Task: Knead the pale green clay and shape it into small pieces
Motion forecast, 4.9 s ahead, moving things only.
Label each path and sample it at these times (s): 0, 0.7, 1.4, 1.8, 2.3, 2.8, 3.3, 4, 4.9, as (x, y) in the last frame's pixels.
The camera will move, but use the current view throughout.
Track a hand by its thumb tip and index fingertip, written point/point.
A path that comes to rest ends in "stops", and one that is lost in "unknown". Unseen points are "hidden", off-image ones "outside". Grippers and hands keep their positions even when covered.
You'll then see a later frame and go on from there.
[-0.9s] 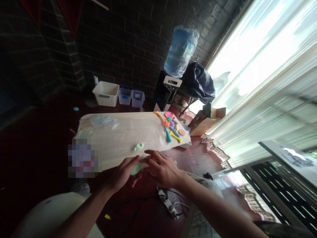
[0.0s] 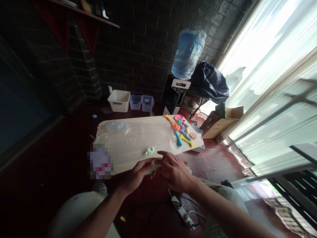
small clear bag of pale green clay: (153, 169) (153, 156) (159, 146) (152, 145) (153, 147) (154, 145) (153, 145) (155, 147) (156, 144)
left hand: (155, 162)/(161, 161) (153, 161)/(154, 150) (160, 148)/(160, 139) (159, 147)/(157, 136) (160, 149)/(159, 137) (159, 147)/(159, 137) (160, 147)/(160, 137) (160, 148)/(163, 140) (160, 149)/(159, 138)
right hand: (160, 175)/(154, 164) (159, 163)/(154, 154) (162, 146)/(159, 144) (163, 143)/(157, 141) (160, 146)/(156, 145) (161, 147)/(156, 143) (162, 149)/(157, 143) (162, 154)/(157, 148) (164, 148)/(159, 141)

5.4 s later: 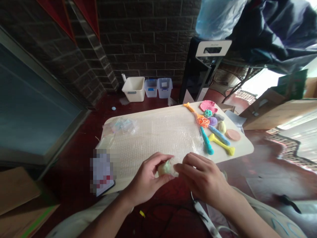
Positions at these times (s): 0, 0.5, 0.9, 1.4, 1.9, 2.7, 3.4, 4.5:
small clear bag of pale green clay: (167, 169) (159, 164) (157, 164) (154, 165) (153, 166) (153, 166) (152, 165) (155, 166)
left hand: (176, 175)/(175, 159) (171, 171)/(167, 155) (165, 170)/(164, 153) (162, 170)/(160, 150) (159, 171)/(158, 149) (158, 169)/(158, 149) (158, 168)/(157, 149) (165, 170)/(162, 151)
right hand: (181, 169)/(175, 170) (175, 174)/(163, 155) (167, 171)/(159, 157) (163, 172)/(155, 158) (163, 173)/(153, 163) (161, 174)/(156, 160) (163, 174)/(154, 156) (163, 172)/(159, 159)

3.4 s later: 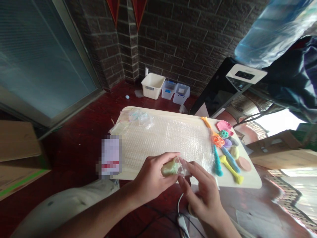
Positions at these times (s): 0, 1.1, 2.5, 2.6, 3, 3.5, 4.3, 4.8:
small clear bag of pale green clay: (173, 168) (177, 171) (186, 171) (186, 171) (187, 176) (184, 174) (184, 174) (183, 181)
left hand: (178, 173)/(182, 154) (186, 178)/(185, 158) (192, 175)/(193, 159) (193, 176)/(193, 159) (194, 182)/(196, 164) (190, 177)/(193, 161) (191, 180)/(194, 169) (183, 188)/(184, 189)
right hand: (182, 181)/(178, 160) (187, 179)/(181, 164) (198, 187)/(192, 169) (197, 188)/(191, 169) (196, 190)/(191, 173) (192, 190)/(185, 170) (194, 196)/(184, 173) (187, 203)/(184, 188)

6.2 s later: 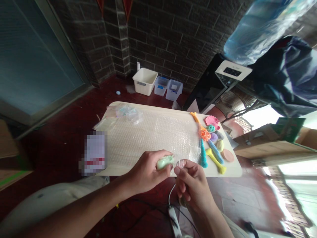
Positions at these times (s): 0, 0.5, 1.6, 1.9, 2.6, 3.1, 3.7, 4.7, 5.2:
small clear bag of pale green clay: (168, 163) (168, 164) (163, 183) (157, 211) outside outside outside outside outside
left hand: (173, 166)/(175, 161) (171, 167)/(172, 167) (166, 180)/(162, 183) (160, 206)/(161, 193) outside outside outside outside outside
right hand: (175, 167)/(176, 171) (173, 168)/(173, 168) (166, 197)/(162, 178) outside/(161, 213) outside unknown

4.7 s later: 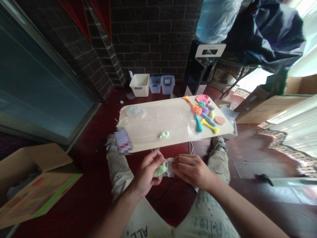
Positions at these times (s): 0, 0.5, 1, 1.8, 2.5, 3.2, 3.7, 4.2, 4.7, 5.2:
small clear bag of pale green clay: (163, 169) (165, 169) (167, 173) (170, 166) (170, 165) (170, 170) (171, 169) (169, 167) (170, 165) (170, 170)
left hand: (166, 155)/(161, 164) (167, 154)/(163, 164) (169, 159)/(164, 167) (163, 160)/(168, 163) (164, 158)/(168, 161) (166, 157)/(165, 166) (167, 156)/(167, 165) (171, 169)/(170, 158) (172, 172)/(168, 159) (169, 172)/(166, 170)
right hand: (173, 171)/(168, 173) (170, 179)/(167, 177) (177, 176)/(169, 182) (180, 178)/(170, 161) (176, 180)/(168, 164) (176, 186)/(168, 173) (175, 185)/(167, 174) (172, 182)/(165, 165) (174, 183)/(170, 172) (179, 185)/(175, 176)

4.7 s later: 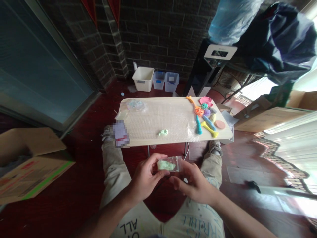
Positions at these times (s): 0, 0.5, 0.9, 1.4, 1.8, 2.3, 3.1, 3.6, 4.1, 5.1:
small clear bag of pale green clay: (168, 165) (168, 169) (165, 177) (164, 175) (164, 175) (167, 167) (166, 173) (169, 166) (175, 166) (175, 157)
left hand: (169, 171)/(166, 158) (167, 171)/(163, 169) (176, 190)/(172, 159) (175, 185)/(168, 156) (177, 192)/(173, 163) (169, 172)/(176, 157) (168, 171)/(170, 152) (169, 164)/(172, 150) (176, 173)/(173, 160) (176, 167)/(176, 157)
right hand: (170, 182)/(167, 171) (175, 185)/(171, 176) (175, 200)/(163, 178) (171, 187)/(160, 170) (170, 184)/(162, 172) (175, 186)/(169, 166) (175, 184)/(163, 168) (173, 178)/(166, 165) (177, 180)/(173, 159) (180, 160)/(178, 165)

